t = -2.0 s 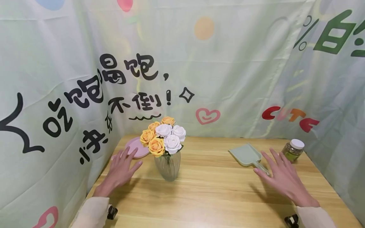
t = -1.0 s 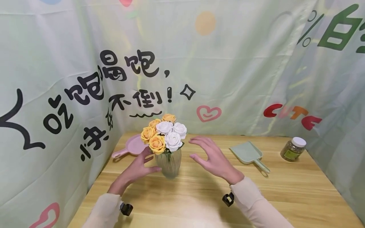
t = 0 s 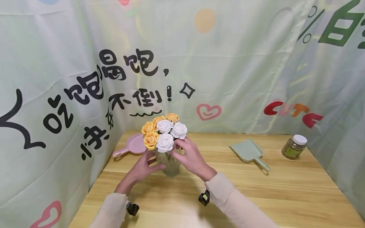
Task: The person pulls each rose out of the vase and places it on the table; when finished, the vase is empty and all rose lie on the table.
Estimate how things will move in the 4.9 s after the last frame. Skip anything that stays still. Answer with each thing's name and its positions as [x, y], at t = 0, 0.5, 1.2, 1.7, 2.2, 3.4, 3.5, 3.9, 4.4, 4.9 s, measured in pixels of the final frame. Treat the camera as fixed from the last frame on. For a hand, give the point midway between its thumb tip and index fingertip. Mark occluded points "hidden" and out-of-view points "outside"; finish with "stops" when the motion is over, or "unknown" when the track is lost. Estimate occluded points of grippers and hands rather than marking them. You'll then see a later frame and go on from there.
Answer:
white rose: [165, 142] [166, 140] [170, 126] [182, 130] [179, 132] [188, 117] [193, 112] [237, 86] [216, 117] [194, 147]
right hand: [171, 150] [170, 143] [175, 131] [177, 127] [177, 131] [179, 128] [182, 123] [215, 98] [218, 134] [197, 162]

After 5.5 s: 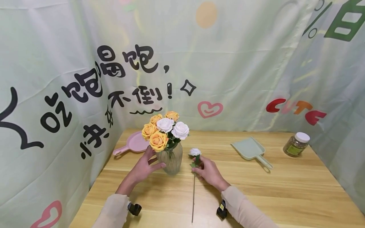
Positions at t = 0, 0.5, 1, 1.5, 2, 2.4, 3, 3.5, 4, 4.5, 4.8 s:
white rose: [181, 130] [181, 130] [181, 130] [182, 127] [196, 109] [231, 91] [224, 115] [214, 144] [215, 151] stops
right hand: [195, 166] [200, 149] [182, 147] [181, 140] [193, 123] [218, 104] [223, 128] [216, 155] [216, 164] [215, 147] [199, 136]

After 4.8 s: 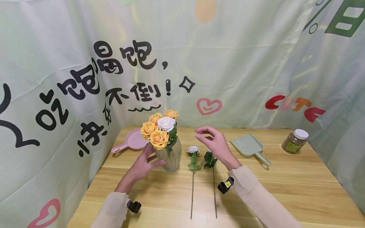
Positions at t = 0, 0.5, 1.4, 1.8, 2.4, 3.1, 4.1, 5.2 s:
white rose: [167, 124] [167, 124] [184, 106] [187, 106] [187, 103] [190, 105] [198, 100] [247, 92]
orange rose: [171, 114] [171, 114] [176, 100] [172, 105] [165, 112] stops
right hand: [198, 134] [172, 138] [181, 123] [182, 123] [184, 120] [182, 119] [186, 114] [240, 112]

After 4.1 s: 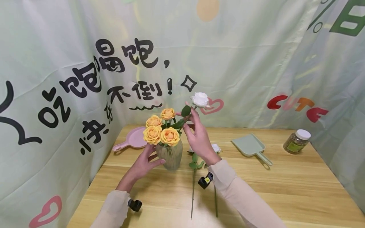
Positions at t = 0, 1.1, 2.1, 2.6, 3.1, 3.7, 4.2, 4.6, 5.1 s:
white rose: [200, 99] [249, 92] [233, 151] [234, 155] stops
right hand: [187, 113] [242, 111] [239, 169] [237, 171] [235, 173] [242, 164] [219, 134] [182, 150] [171, 151]

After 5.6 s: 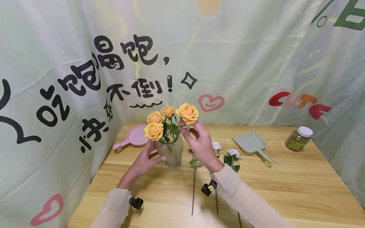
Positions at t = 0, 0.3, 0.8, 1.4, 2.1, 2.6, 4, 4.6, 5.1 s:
orange rose: [188, 113] [203, 106] [246, 85] [276, 104] [262, 152] [258, 163] stops
right hand: [183, 128] [194, 118] [228, 100] [271, 125] [265, 167] [261, 177] [249, 140] [191, 126] [173, 130]

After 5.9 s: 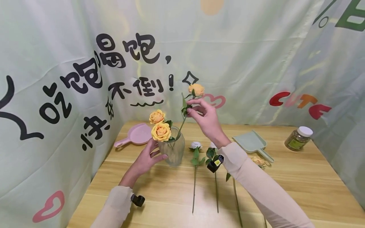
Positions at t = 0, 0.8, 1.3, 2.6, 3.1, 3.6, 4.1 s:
orange rose: [196, 90] [273, 79] [301, 118] [290, 156] stops
right hand: [190, 107] [262, 96] [298, 132] [294, 168] [310, 152] [270, 125] [197, 132]

